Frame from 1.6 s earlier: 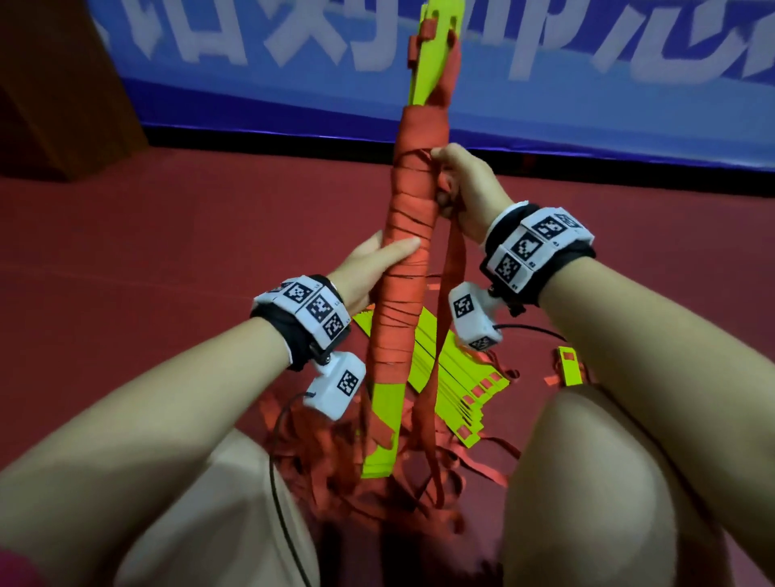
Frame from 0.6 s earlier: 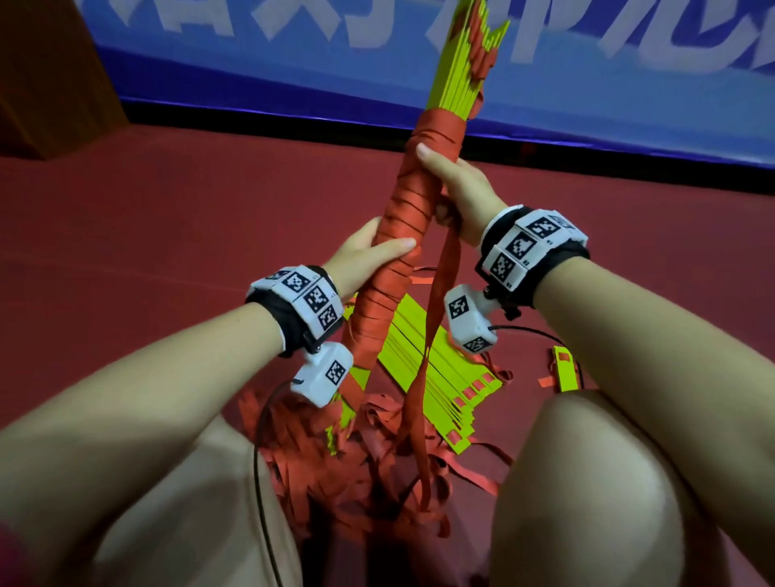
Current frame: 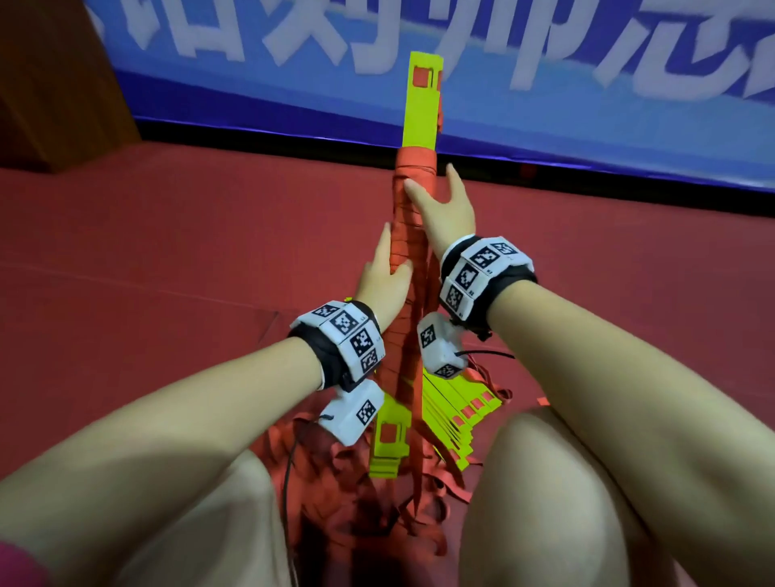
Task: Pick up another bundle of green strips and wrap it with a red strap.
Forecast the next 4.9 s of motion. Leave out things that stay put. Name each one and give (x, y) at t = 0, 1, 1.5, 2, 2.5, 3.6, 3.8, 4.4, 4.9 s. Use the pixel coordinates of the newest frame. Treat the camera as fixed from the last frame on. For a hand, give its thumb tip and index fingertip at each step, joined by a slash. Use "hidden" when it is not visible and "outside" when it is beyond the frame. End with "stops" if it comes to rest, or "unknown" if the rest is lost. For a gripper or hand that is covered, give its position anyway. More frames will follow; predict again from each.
bundle of green strips wrapped in red: (409, 252) (395, 284) (407, 269) (398, 256) (393, 247) (409, 235) (409, 228) (399, 223) (409, 215)
long red strap: (421, 321) (456, 331) (430, 330) (436, 330) (416, 346) (439, 322) (427, 314) (454, 328) (440, 302)
left hand: (410, 256)/(389, 217) (394, 266)/(395, 251) (404, 273)/(375, 241) (410, 282)/(405, 267) (399, 265)/(391, 234) (411, 277)/(402, 236) (429, 299)/(397, 246) (410, 289)/(382, 237) (405, 294)/(375, 230)
right hand: (410, 181)/(446, 167) (411, 216)/(414, 211) (395, 211)/(402, 224) (407, 183)/(416, 208) (387, 198)/(397, 216) (409, 183)/(423, 203) (411, 166)/(420, 187) (416, 195)/(415, 193) (450, 187)/(437, 205)

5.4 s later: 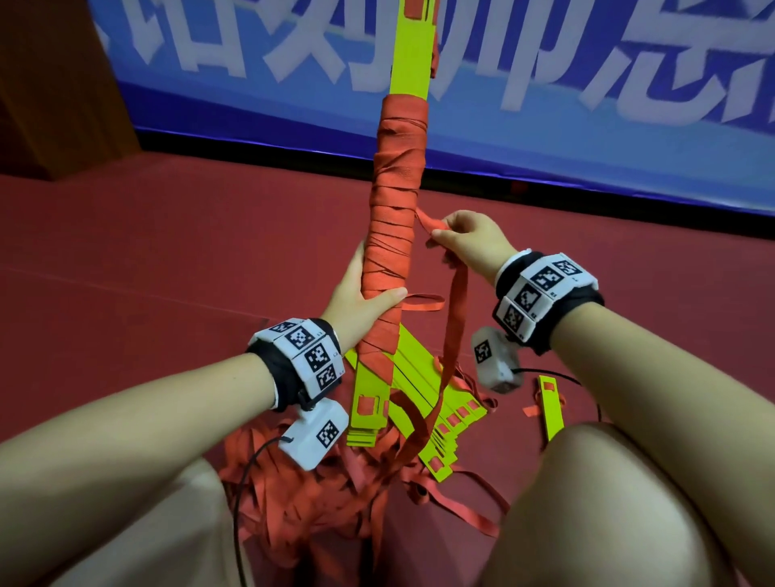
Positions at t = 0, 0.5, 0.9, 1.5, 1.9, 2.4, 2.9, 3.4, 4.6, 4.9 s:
bundle of green strips wrapped in red: (392, 224) (391, 219) (407, 230) (392, 209) (383, 207) (372, 223) (379, 221) (380, 227) (339, 201) (343, 201)
long red strap: (457, 315) (456, 317) (417, 311) (420, 293) (405, 303) (397, 316) (408, 312) (406, 326) (399, 315) (384, 312)
left hand: (406, 291)/(374, 235) (396, 290)/(367, 229) (395, 270)/(390, 219) (399, 270)/(387, 230) (384, 264)/(354, 210) (368, 274)/(338, 216) (387, 308)/(372, 269) (376, 297)/(352, 250) (350, 267)/(316, 210) (345, 269)/(314, 213)
right hand: (436, 229)/(438, 233) (458, 220)/(439, 172) (401, 191)/(411, 196) (396, 197)/(401, 178) (398, 197)/(395, 198) (362, 194)/(376, 200) (393, 183)/(392, 187) (373, 196)/(381, 212) (374, 209)/(360, 217) (387, 206)/(375, 194)

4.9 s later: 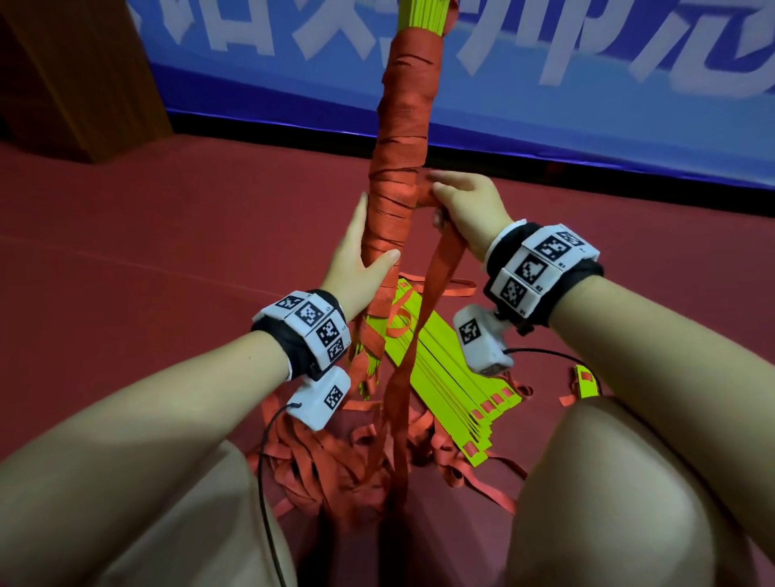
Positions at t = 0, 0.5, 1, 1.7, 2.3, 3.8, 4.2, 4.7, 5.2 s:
bundle of green strips wrapped in red: (395, 182) (431, 186) (416, 198) (418, 183) (418, 168) (410, 168) (395, 168) (434, 163) (430, 150)
long red strap: (432, 297) (438, 294) (431, 288) (448, 288) (455, 268) (444, 286) (440, 283) (456, 258) (455, 272)
left hand: (395, 252)/(364, 194) (405, 248)/(392, 193) (424, 274)/(405, 239) (419, 259)/(396, 220) (446, 257)/(425, 218) (430, 259)/(399, 208) (388, 219)/(378, 190) (418, 213)/(406, 182) (440, 217)/(413, 169)
right hand: (439, 187)/(426, 174) (430, 164)/(446, 158) (436, 191)/(452, 171) (429, 176)/(431, 159) (432, 150)/(434, 124) (423, 144)/(414, 155) (424, 180)/(416, 150) (425, 161)/(443, 138) (469, 198)/(459, 158)

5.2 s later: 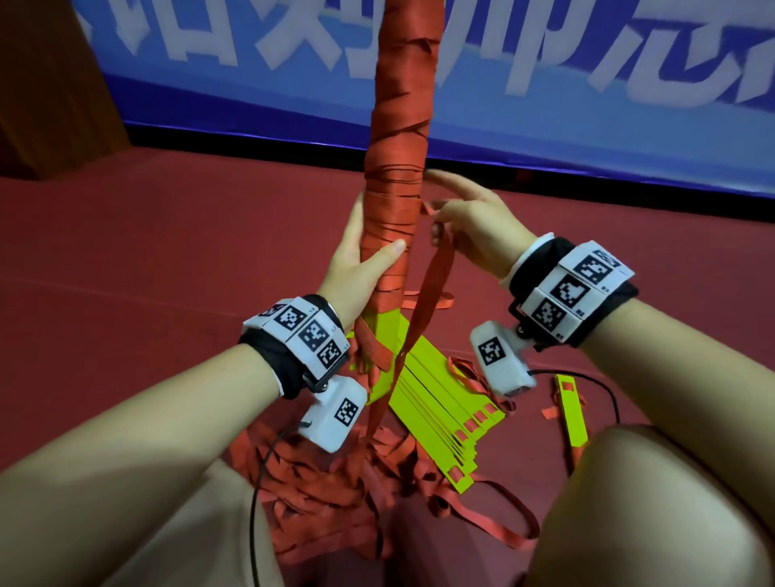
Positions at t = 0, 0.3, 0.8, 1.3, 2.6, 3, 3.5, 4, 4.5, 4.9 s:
bundle of green strips wrapped in red: (395, 169) (405, 175) (376, 182) (353, 157) (396, 164) (357, 149) (412, 145) (422, 132) (388, 116) (371, 113)
long red strap: (429, 297) (441, 302) (402, 303) (404, 309) (419, 290) (422, 302) (423, 308) (456, 281) (464, 288) (446, 288)
left hand: (409, 241)/(378, 190) (398, 248)/(377, 193) (385, 261)/(367, 211) (373, 251)/(324, 179) (403, 293)/(390, 248) (372, 272)/(335, 219) (410, 252)/(375, 206) (445, 242)/(426, 216) (400, 222)/(381, 187) (370, 178)/(344, 144)
right hand: (439, 218)/(427, 175) (414, 200)/(405, 195) (375, 190)/(404, 139) (367, 162)/(354, 174) (393, 173)/(392, 170) (368, 165)/(367, 157) (391, 151)/(435, 96) (431, 138)/(427, 116) (422, 191)/(413, 173) (401, 192)/(389, 184)

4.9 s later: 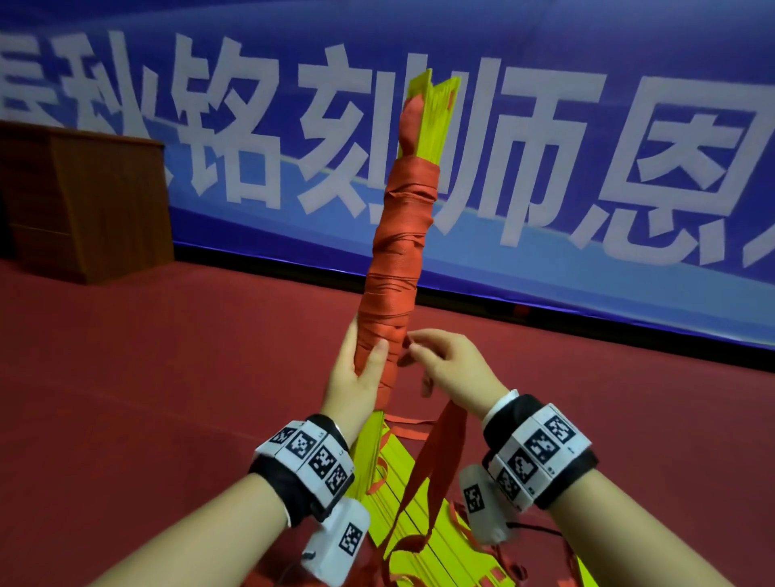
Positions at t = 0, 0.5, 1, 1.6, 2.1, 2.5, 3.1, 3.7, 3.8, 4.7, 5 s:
bundle of green strips wrapped in red: (391, 288) (393, 286) (423, 302) (414, 303) (436, 299) (445, 297) (432, 293) (415, 283) (413, 273) (388, 262) (412, 259)
long red strap: (448, 436) (435, 429) (427, 442) (449, 433) (432, 422) (445, 418) (425, 447) (439, 423) (438, 422) (430, 436) (409, 427)
left hand: (387, 337)/(368, 306) (378, 342)/(357, 302) (396, 364)/(385, 317) (408, 400)/(386, 335) (396, 371)/(387, 324) (419, 400)/(395, 336) (397, 395)/(380, 342) (406, 378)/(385, 326) (401, 367)/(378, 319) (381, 344)/(367, 305) (400, 354)/(390, 317)
right hand: (411, 346)/(401, 338) (433, 345)/(406, 330) (401, 316)/(433, 285) (420, 319)/(417, 297) (409, 320)/(421, 306) (427, 309)/(431, 304) (408, 318)/(422, 296) (423, 313)/(411, 293) (415, 331)/(410, 307) (411, 356)/(401, 367) (406, 340)/(408, 322)

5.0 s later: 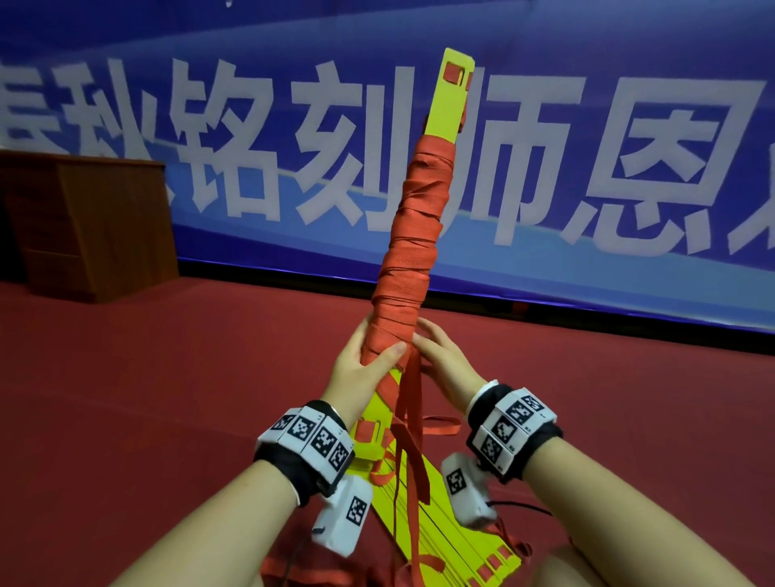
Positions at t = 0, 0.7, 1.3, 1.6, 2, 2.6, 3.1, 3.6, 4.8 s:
bundle of green strips wrapped in red: (408, 264) (388, 272) (385, 268) (398, 273) (398, 278) (437, 298) (425, 304) (405, 306) (453, 278)
long red strap: (413, 411) (453, 437) (451, 436) (450, 437) (438, 442) (436, 426) (428, 421) (428, 410) (448, 408)
left hand: (402, 346)/(391, 315) (391, 343)/(359, 298) (392, 340)/(356, 298) (392, 351)/(361, 302) (386, 336)/(364, 300) (403, 397)/(390, 350) (395, 399)/(372, 342) (381, 411)/(361, 361) (395, 381)/(386, 346)
right hand: (407, 336)/(408, 320) (412, 336)/(402, 329) (396, 350)/(395, 341) (424, 343)/(411, 336) (422, 339)/(410, 291) (429, 303)/(428, 304) (402, 315)/(430, 289) (406, 310)/(402, 302) (428, 300)/(453, 273)

